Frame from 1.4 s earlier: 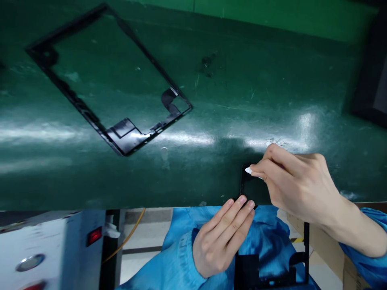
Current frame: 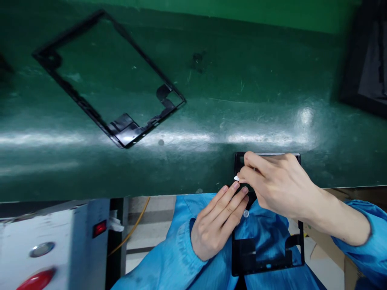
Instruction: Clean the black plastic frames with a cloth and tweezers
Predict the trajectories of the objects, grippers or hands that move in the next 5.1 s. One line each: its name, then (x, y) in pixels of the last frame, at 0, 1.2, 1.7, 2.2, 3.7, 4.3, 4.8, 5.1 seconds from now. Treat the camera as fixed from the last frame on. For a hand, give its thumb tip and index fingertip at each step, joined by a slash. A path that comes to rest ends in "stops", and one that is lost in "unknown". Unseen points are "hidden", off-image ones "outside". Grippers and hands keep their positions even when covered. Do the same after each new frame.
black plastic frame: (268, 213) (268, 206) (266, 198) (268, 203) (273, 207) (277, 200) (278, 181) (278, 183)
small white cloth: (238, 179) (251, 165) (249, 164) (258, 154) (243, 187) (254, 159) (257, 152) (253, 166)
left hand: (238, 213)/(248, 198) (237, 212)/(247, 202) (237, 210)/(246, 204) (242, 236)/(246, 211) (246, 243)/(241, 201) (252, 239)/(241, 199) (255, 233)/(244, 199) (255, 232)/(244, 199)
right hand: (254, 170)/(250, 179) (256, 157)/(252, 160) (258, 158)/(253, 163) (260, 142)/(261, 148) (253, 181)/(252, 188) (262, 147)/(260, 154) (262, 141)/(263, 150) (259, 158)/(264, 168)

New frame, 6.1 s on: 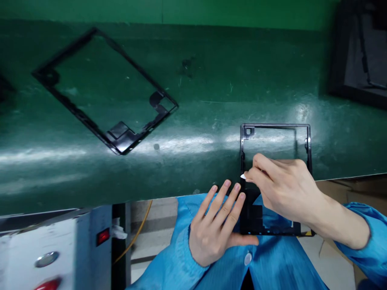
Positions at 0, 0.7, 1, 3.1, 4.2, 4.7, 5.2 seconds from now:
black plastic frame: (277, 179) (279, 179) (272, 174) (279, 167) (266, 169) stops
small white cloth: (245, 177) (245, 176) (244, 186) (329, 223) (221, 152) (211, 152) (211, 155)
left hand: (257, 232)/(243, 195) (246, 231)/(244, 208) (247, 223)/(246, 208) (236, 214)/(235, 204) (240, 218)/(234, 193) (239, 219)/(233, 195) (236, 218)/(233, 195)
right hand: (253, 171)/(257, 180) (257, 170)/(257, 180) (257, 182)/(255, 193) (327, 208)/(324, 211) (230, 148)/(230, 152) (228, 141)/(221, 152) (225, 147)/(224, 157)

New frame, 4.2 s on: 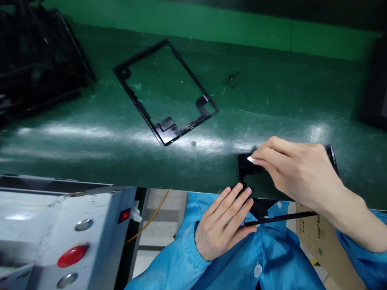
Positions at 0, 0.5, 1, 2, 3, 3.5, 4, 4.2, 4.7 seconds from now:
black plastic frame: (288, 184) (289, 185) (289, 185) (284, 186) (286, 186) (286, 178) (288, 166) (278, 177) (278, 187)
small white cloth: (252, 160) (241, 157) (241, 160) (238, 198) (282, 214) (338, 222) (320, 255) (290, 167) (248, 136)
left hand: (256, 227)/(253, 201) (254, 228)/(252, 203) (251, 227)/(252, 203) (249, 227)/(238, 185) (247, 224)/(241, 187) (233, 193)/(241, 185) (281, 228)/(284, 202) (274, 239)/(268, 218) (256, 245)/(246, 204)
right hand: (263, 157)/(259, 161) (261, 151)/(249, 159) (255, 156)/(250, 165) (249, 192)/(248, 200) (300, 217)/(288, 222) (338, 216)/(338, 199) (317, 248)/(310, 244) (294, 167)/(288, 169) (262, 130)/(256, 139)

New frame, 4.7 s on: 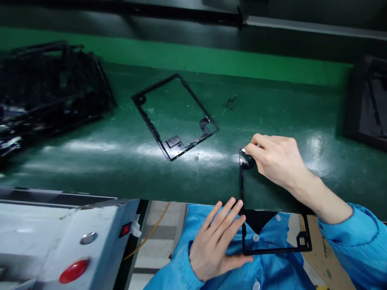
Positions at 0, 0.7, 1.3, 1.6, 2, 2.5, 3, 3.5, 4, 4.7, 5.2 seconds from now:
black plastic frame: (274, 199) (275, 201) (276, 202) (278, 202) (276, 201) (276, 199) (278, 198) (276, 197) (277, 200) (274, 166) (274, 164)
small white cloth: (244, 151) (241, 159) (242, 158) (245, 163) (249, 157) (247, 178) (247, 170) (247, 170) (251, 159) (250, 161) (245, 194)
left hand: (254, 259)/(244, 216) (253, 262)/(245, 217) (252, 264)/(246, 218) (250, 266)/(246, 216) (251, 258)/(246, 215) (252, 259)/(247, 214) (251, 259)/(247, 216) (252, 258)/(247, 215) (250, 260)/(246, 218) (247, 210)/(242, 187) (247, 208)/(244, 189)
right hand: (257, 146)/(252, 153) (255, 154)/(249, 162) (257, 154)/(252, 162) (258, 159)/(253, 165) (262, 153)/(257, 160) (258, 174)/(255, 182) (260, 166)/(256, 173) (260, 167)/(256, 175) (262, 152)/(257, 159) (263, 157)/(260, 165) (253, 192)/(254, 199)

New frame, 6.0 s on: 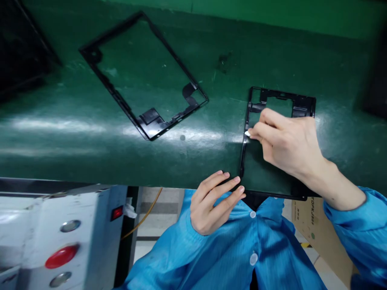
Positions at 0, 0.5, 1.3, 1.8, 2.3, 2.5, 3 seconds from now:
small white cloth: (248, 134) (245, 144) (244, 163) (242, 145) (242, 178) (241, 185) (241, 174)
left hand: (241, 190)/(244, 189) (241, 192)/(244, 190) (234, 149)/(244, 131) (250, 115)/(257, 84) (247, 113)/(248, 80) stops
right hand: (264, 126)/(262, 137) (259, 138)/(258, 148) (261, 157)/(255, 166) (255, 138)/(252, 145) (253, 174)/(254, 184) (251, 183)/(253, 192) (254, 169)/(256, 182)

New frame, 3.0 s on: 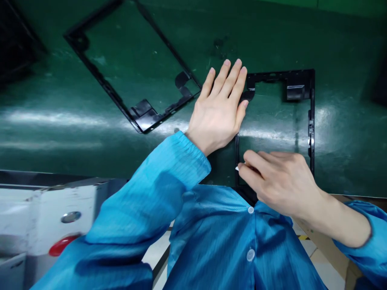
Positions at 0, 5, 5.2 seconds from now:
black plastic frame: (276, 130) (204, 200) (228, 205)
small white cloth: (238, 168) (328, 265) (335, 245)
right hand: (250, 163)/(253, 177) (319, 256)/(293, 268) (316, 234)/(313, 247)

